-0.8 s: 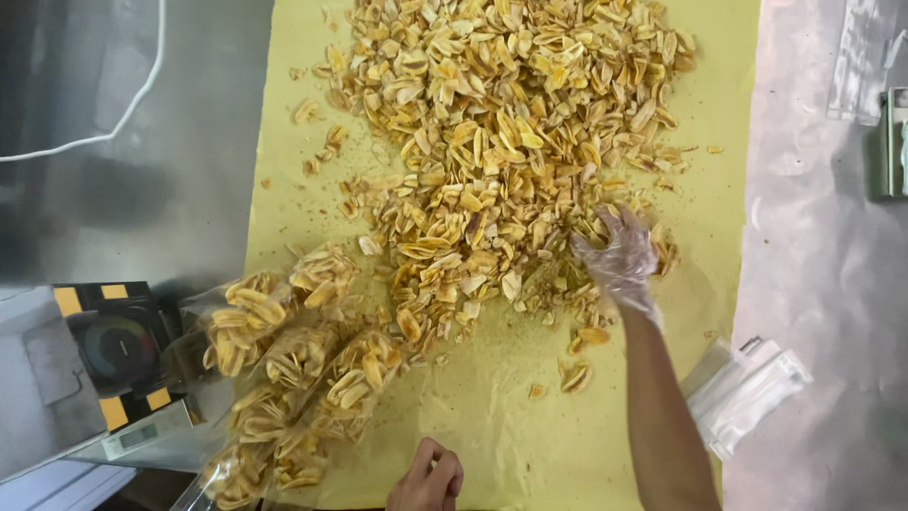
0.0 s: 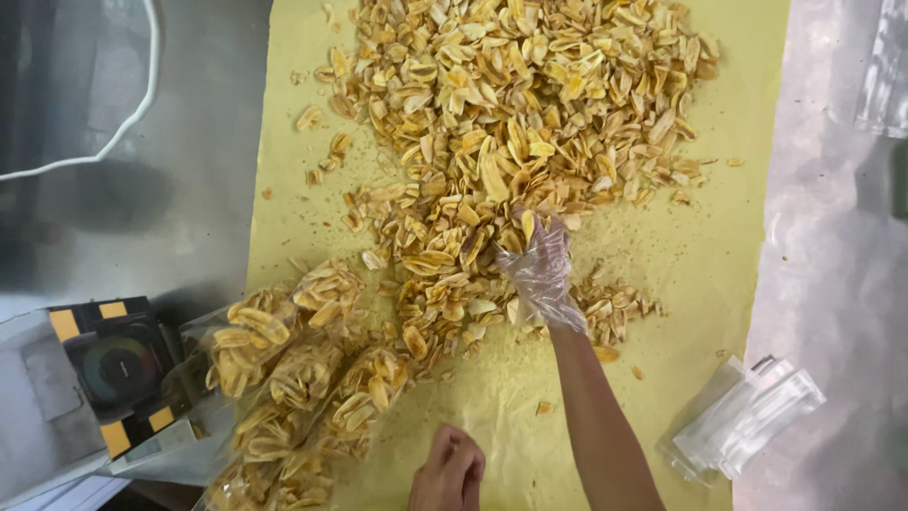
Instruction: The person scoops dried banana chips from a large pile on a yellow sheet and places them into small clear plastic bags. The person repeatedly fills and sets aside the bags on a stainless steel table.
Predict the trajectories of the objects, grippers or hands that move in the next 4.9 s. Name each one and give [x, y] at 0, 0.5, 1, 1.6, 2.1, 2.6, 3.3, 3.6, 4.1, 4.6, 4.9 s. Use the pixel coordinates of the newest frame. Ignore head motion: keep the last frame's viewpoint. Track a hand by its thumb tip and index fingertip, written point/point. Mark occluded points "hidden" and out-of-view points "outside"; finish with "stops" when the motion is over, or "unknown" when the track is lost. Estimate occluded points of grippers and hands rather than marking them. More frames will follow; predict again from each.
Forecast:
small clear plastic bag: [457, 419] [468, 321] [475, 323] [474, 329] [468, 322] [445, 340] [461, 324] [484, 313] [485, 313] [484, 328] [480, 373]
handful of banana chips: [533, 227] [611, 267] [605, 312] [526, 343] hidden hidden hidden hidden hidden hidden hidden
handful of banana chips: hidden hidden hidden hidden hidden hidden [520, 248] [575, 255] [515, 307] hidden hidden
left hand: [470, 467]/[475, 466] [488, 369]/[492, 356] [498, 344]/[493, 299] [482, 351]/[480, 295] [464, 349]/[457, 295] [455, 377]/[443, 325] [468, 353]/[458, 300] [489, 341]/[476, 282] [500, 349]/[473, 277] [478, 364]/[467, 295] [470, 415]/[479, 359]
right hand: [499, 248]/[530, 210] [596, 253]/[599, 242] [600, 307]/[608, 270] [487, 349]/[514, 308] [502, 341]/[518, 285] [447, 283]/[456, 221] [503, 263]/[509, 236] [552, 256]/[579, 229] [494, 311]/[522, 311] [535, 303]/[555, 283] [531, 383]/[538, 372]

